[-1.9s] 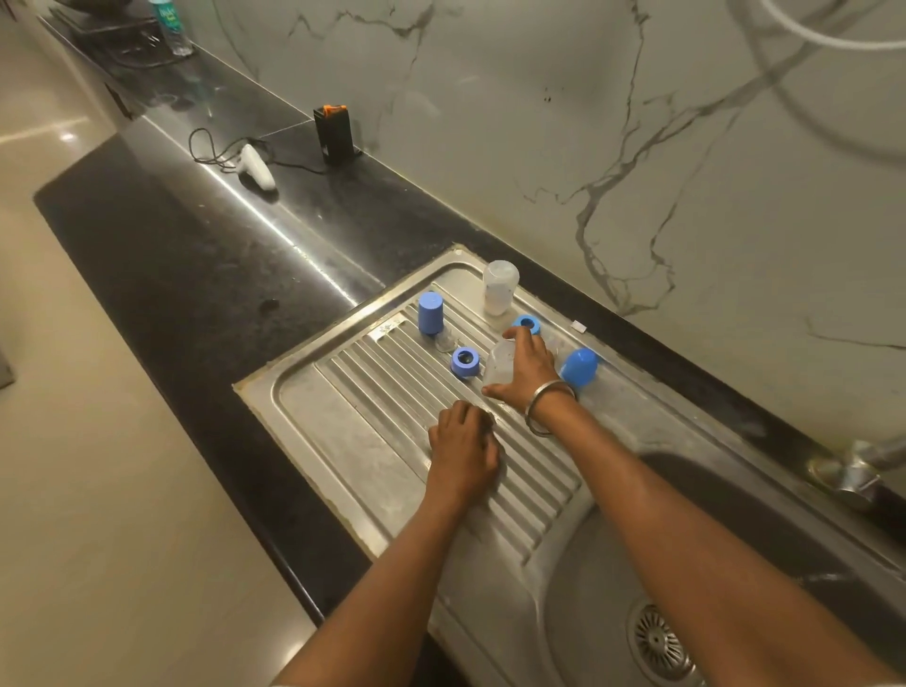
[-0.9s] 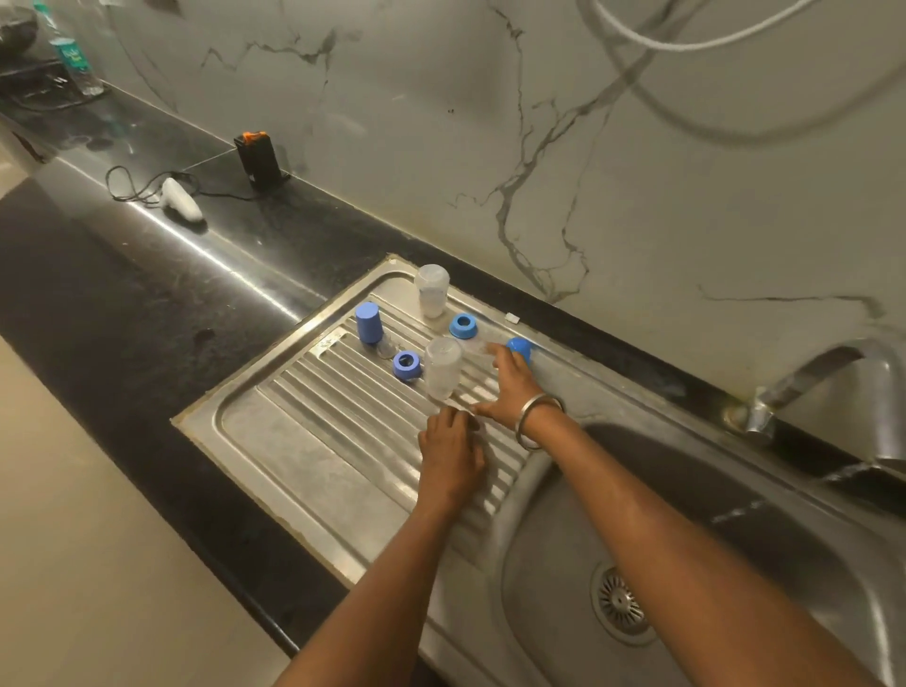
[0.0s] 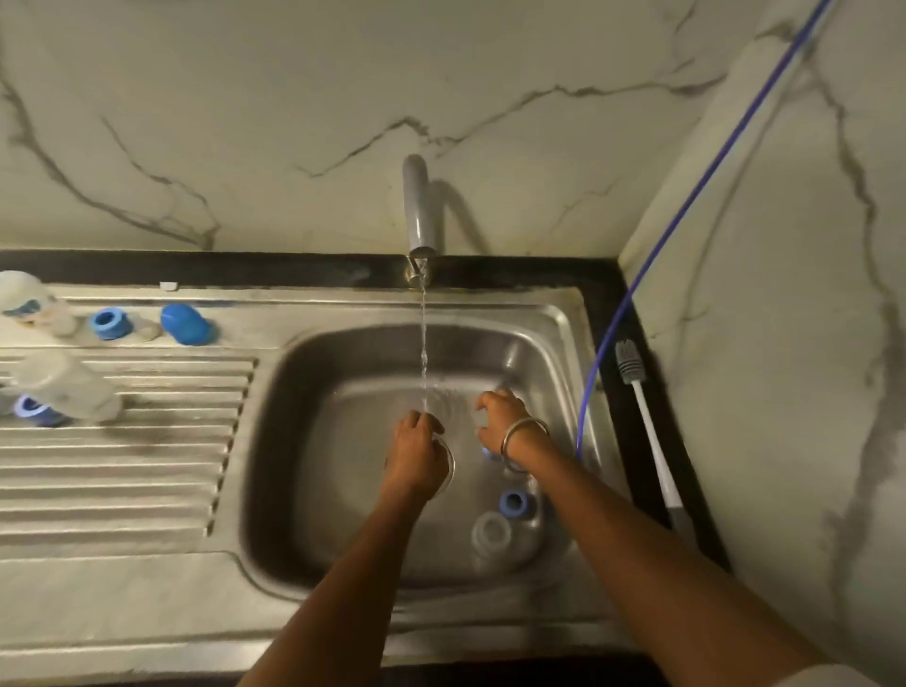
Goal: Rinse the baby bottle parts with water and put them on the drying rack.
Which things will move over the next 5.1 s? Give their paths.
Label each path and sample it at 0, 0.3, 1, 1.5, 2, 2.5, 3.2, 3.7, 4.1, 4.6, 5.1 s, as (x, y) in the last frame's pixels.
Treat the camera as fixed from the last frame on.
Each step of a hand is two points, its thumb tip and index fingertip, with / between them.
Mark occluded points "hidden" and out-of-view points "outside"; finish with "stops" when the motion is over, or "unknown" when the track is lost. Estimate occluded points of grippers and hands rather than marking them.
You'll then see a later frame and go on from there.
light blue bottle cap: (488, 452) (487, 443) (437, 372) (419, 346) (428, 343) (425, 351) (415, 347) (428, 354) (422, 354) (425, 340) (412, 357)
left hand: (432, 442)/(438, 429) (431, 457)/(434, 443) (399, 414)/(401, 399) (291, 421)/(302, 396) (284, 421)/(285, 390) (289, 426)/(286, 394) (298, 423)/(286, 386) (294, 419)/(284, 386) (293, 418)/(285, 389) (298, 420)/(284, 384) (266, 419)/(267, 409)
right hand: (479, 430)/(476, 405) (501, 452)/(480, 429) (430, 388)/(442, 363) (401, 361)/(420, 335) (407, 358)/(425, 334) (410, 347)/(420, 345) (401, 351)/(415, 338) (423, 368)/(424, 342) (412, 373)/(419, 341) (428, 323)/(413, 337) (410, 377)/(416, 337)

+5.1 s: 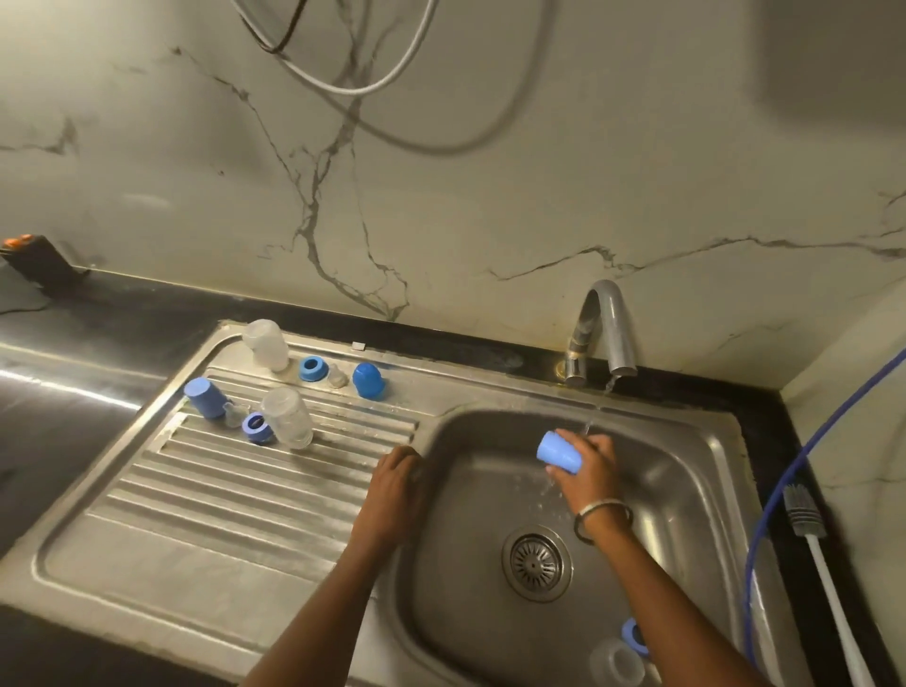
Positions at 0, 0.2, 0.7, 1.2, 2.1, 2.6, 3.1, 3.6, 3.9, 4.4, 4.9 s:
light blue bottle cap: (559, 452) (552, 485) (435, 467) (177, 477) (150, 451) stops
clear bottle nipple: hidden hidden hidden hidden hidden hidden hidden hidden hidden (583, 497) (572, 453)
left hand: (425, 481)/(426, 472) (387, 486)/(389, 477) (288, 492)/(288, 480) (289, 507)/(284, 488) (284, 483)/(273, 487) (284, 507)/(284, 486) (475, 524)/(481, 496) (553, 588)/(562, 567) (539, 592)/(546, 574) (518, 572)/(522, 553) (497, 558)/(502, 538)
right hand: (557, 472)/(566, 434) (543, 510)/(553, 471) (429, 496)/(428, 458) (177, 489)/(162, 451) (156, 465)/(155, 417) (214, 489)/(209, 469) (475, 493)/(466, 487) (629, 596)/(629, 571) (630, 605)/(629, 582) (575, 507)/(580, 483) (565, 467)/(570, 433)

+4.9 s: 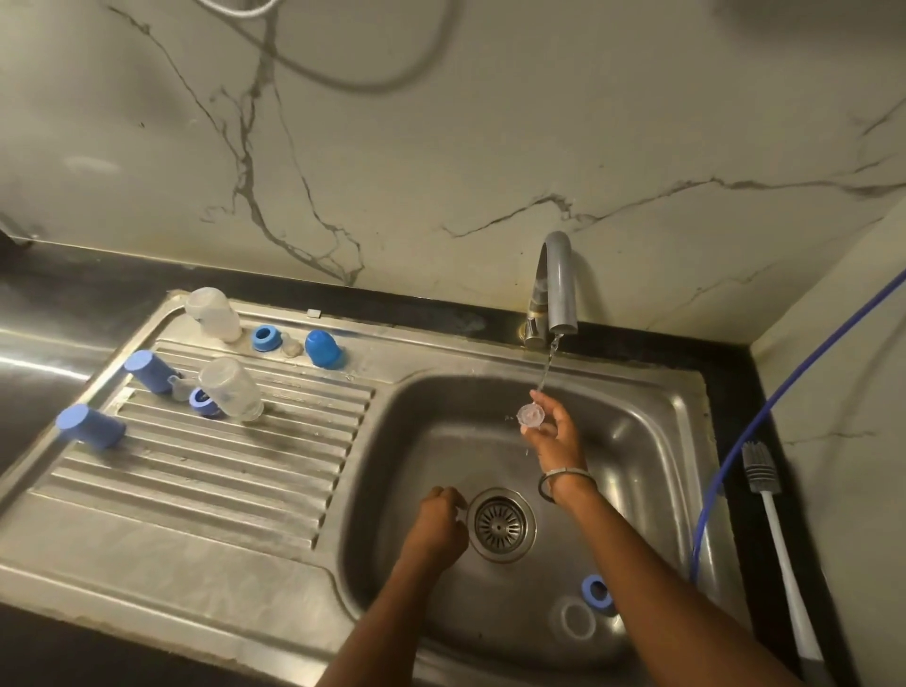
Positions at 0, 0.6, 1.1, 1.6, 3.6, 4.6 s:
clear bottle nipple: (531, 416) (526, 423) (533, 425) (530, 420) (167, 432) (134, 440)
left hand: (454, 522)/(461, 503) (446, 522)/(455, 501) (445, 527)/(451, 508) (439, 524)/(446, 505) (274, 479)/(284, 463) (157, 474)/(162, 466)
right hand: (524, 431)/(530, 397) (522, 429)/(518, 427) (525, 416)/(517, 415) (518, 422)/(518, 422) (151, 448)/(166, 435) (165, 461)/(162, 444)

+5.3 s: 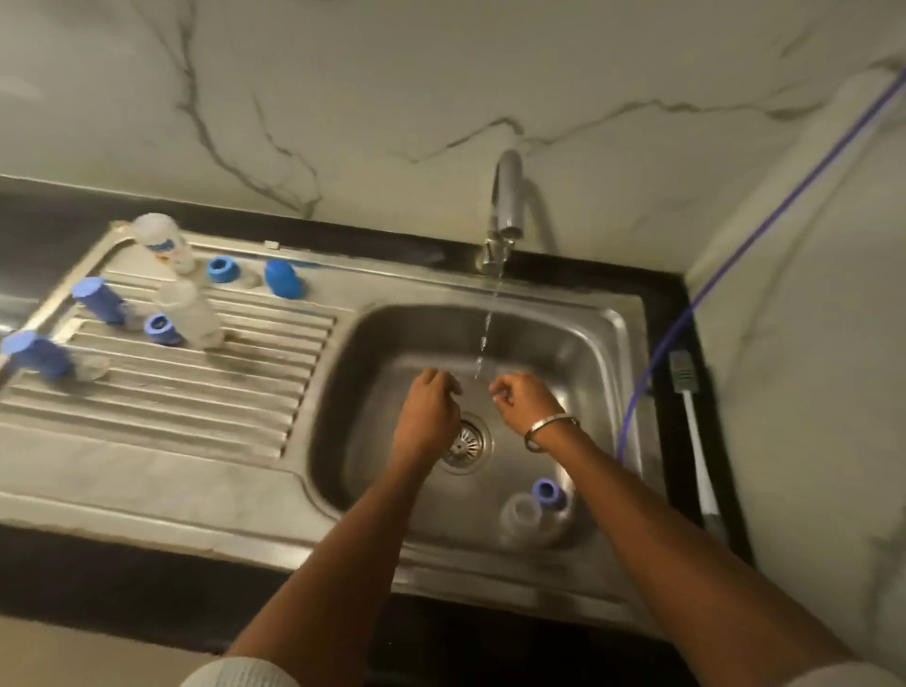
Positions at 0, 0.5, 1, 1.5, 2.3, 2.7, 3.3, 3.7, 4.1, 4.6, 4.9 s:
light blue screw ring: (548, 494) (531, 446) (516, 400) (486, 327) (485, 332) (470, 338) (492, 347) (491, 330) (475, 324) (489, 338) (483, 351)
left hand: (444, 402)/(456, 394) (460, 446)/(470, 435) (444, 428)/(451, 415) (420, 405)/(430, 392) (410, 403)/(420, 389) (406, 402)/(415, 386) (412, 403)/(423, 387) (410, 402)/(421, 386) (408, 403)/(420, 387) (404, 403)/(414, 388) (400, 404)/(412, 388)
right hand: (502, 395)/(493, 394) (536, 494)/(527, 472) (508, 413)/(513, 393) (472, 346)/(486, 313) (486, 321)/(473, 328) (464, 335)/(467, 342) (496, 365)/(481, 332) (472, 339)/(487, 317) (481, 309)/(465, 324) (473, 357)/(484, 324) (471, 374)/(472, 343)

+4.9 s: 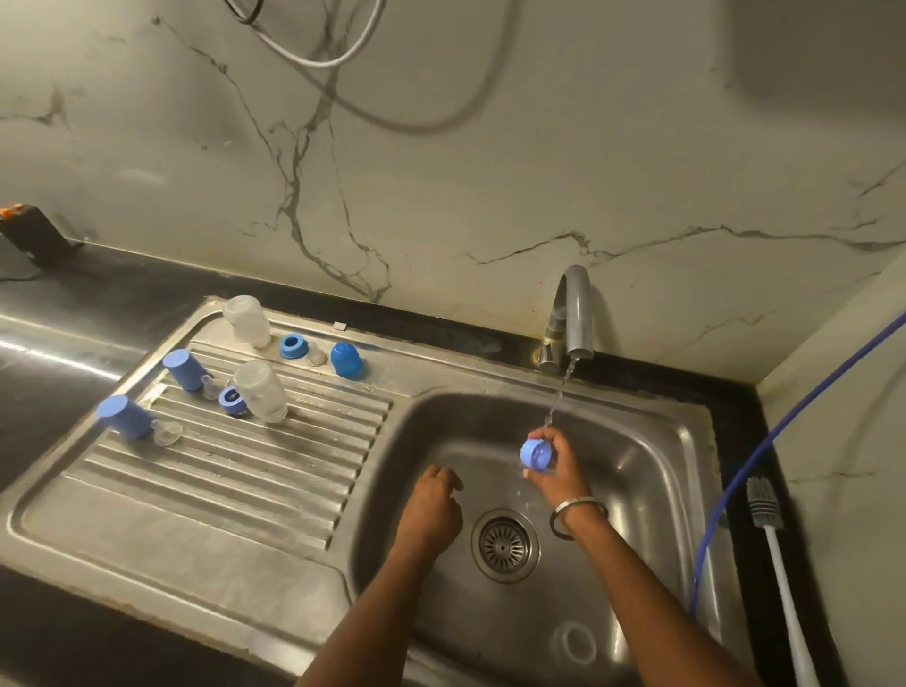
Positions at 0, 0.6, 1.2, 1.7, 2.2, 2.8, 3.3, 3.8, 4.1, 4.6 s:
light blue screw ring: (537, 453) (484, 474) (250, 425) (187, 443) stops
clear baby bottle: (572, 646) (572, 646) (572, 646) (572, 646) (572, 646) (572, 646) (565, 634) (533, 449) (529, 429) (543, 438)
left hand: (447, 500)/(459, 483) (434, 515)/(443, 498) (219, 468)/(229, 459) (141, 498)/(151, 491) (206, 469)/(209, 462) (507, 528)/(517, 517) (520, 582)/(525, 564) (521, 505)/(514, 453) (515, 476)/(513, 428) (527, 485)/(526, 438)
right hand: (522, 476)/(526, 443) (474, 498)/(480, 471) (220, 445)/(249, 412) (169, 467)/(183, 434) (211, 465)/(212, 451) (546, 529)/(542, 526) (569, 655)/(552, 612) (517, 448)/(532, 425) (516, 426)/(538, 403) (530, 432)/(547, 411)

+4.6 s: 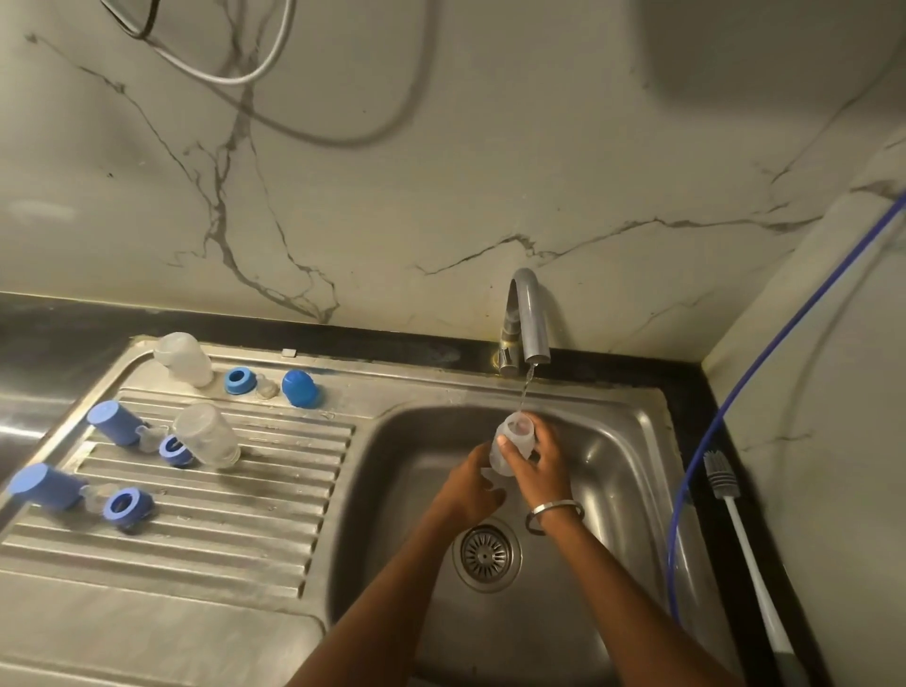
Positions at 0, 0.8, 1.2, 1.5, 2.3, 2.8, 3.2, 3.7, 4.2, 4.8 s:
clear baby bottle: (512, 443) (505, 460) (503, 457) (506, 454) (509, 442) (511, 438) (510, 449) (509, 445) (483, 456) (502, 467)
left hand: (502, 492)/(496, 444) (469, 509)/(463, 462) (465, 512)/(458, 465) (453, 507)/(454, 464) (455, 509)/(451, 466) (458, 514)/(454, 471) (458, 513)/(454, 470) (456, 514)/(451, 472) (451, 516)/(446, 473) (449, 517)/(444, 475)
right hand: (498, 439)/(513, 416) (496, 445)/(505, 430) (491, 441)/(501, 426) (523, 426)/(501, 445) (492, 445)/(508, 423) (497, 437)/(515, 410) (496, 454)/(512, 426) (501, 452)/(520, 432) (504, 434)/(500, 439) (518, 433)/(485, 457)

